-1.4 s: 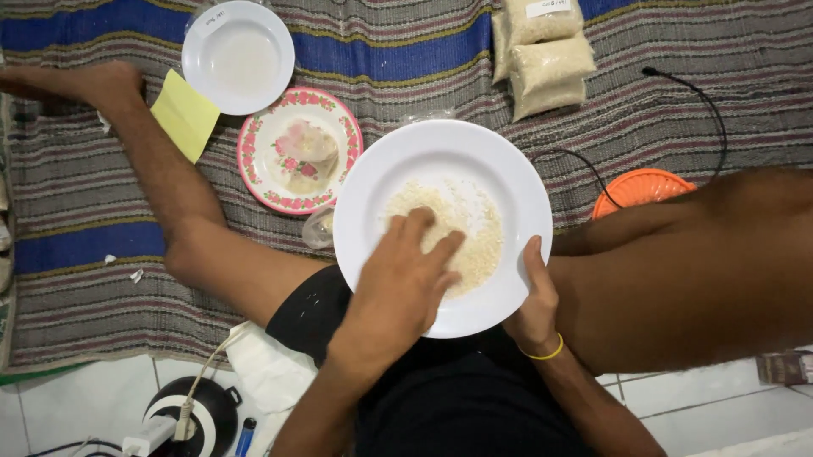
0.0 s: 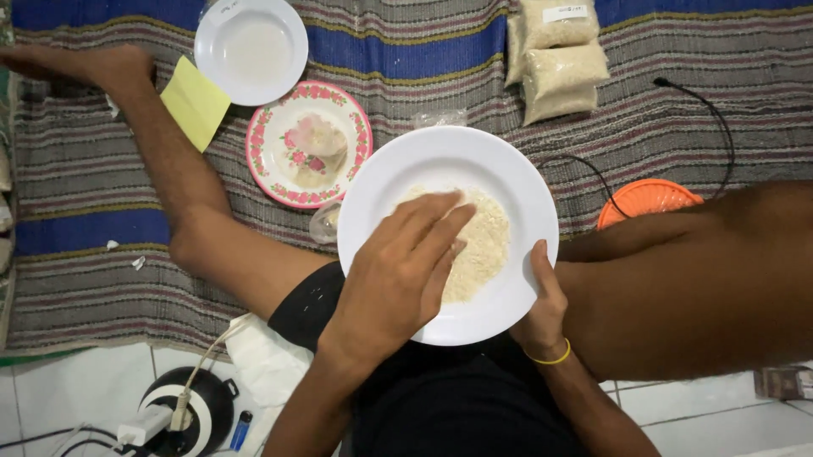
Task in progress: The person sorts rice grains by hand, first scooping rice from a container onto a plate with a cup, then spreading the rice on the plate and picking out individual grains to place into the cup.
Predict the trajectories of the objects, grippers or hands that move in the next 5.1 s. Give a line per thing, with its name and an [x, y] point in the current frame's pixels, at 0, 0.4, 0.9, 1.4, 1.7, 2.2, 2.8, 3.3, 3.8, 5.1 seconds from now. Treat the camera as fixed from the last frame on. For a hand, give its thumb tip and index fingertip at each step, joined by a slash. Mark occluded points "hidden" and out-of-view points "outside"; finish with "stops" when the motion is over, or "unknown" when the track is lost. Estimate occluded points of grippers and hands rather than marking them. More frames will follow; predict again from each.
large white plate with rice: [448, 235] [444, 233] [433, 238] [442, 236] [443, 230] [440, 246] stops
left hand: [459, 248]/[471, 210] [458, 254]/[472, 230] [470, 248]/[482, 227] [461, 253]/[481, 234] [449, 273]/[455, 227] [478, 270]/[470, 226] [478, 249]/[484, 232] [448, 261]/[463, 244] [472, 256]/[475, 235] [485, 277]/[476, 210]

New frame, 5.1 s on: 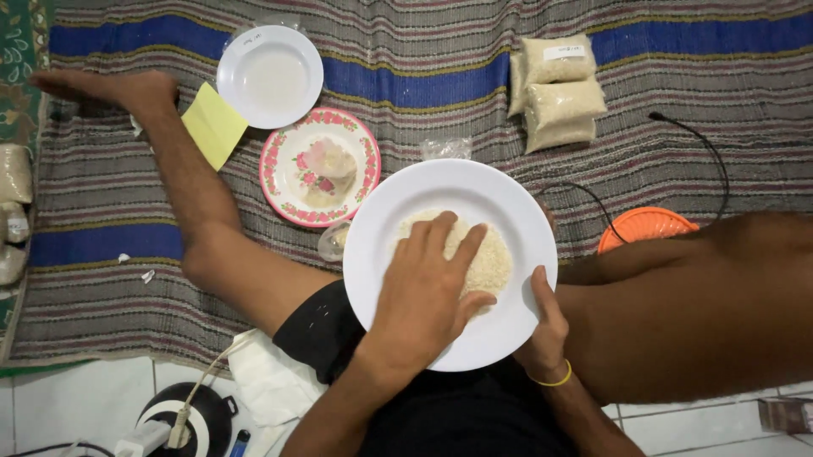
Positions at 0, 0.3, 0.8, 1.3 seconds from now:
left hand: [491, 295]/[484, 229] [468, 283]/[485, 252] [461, 288]/[477, 258] [464, 279]/[479, 243]

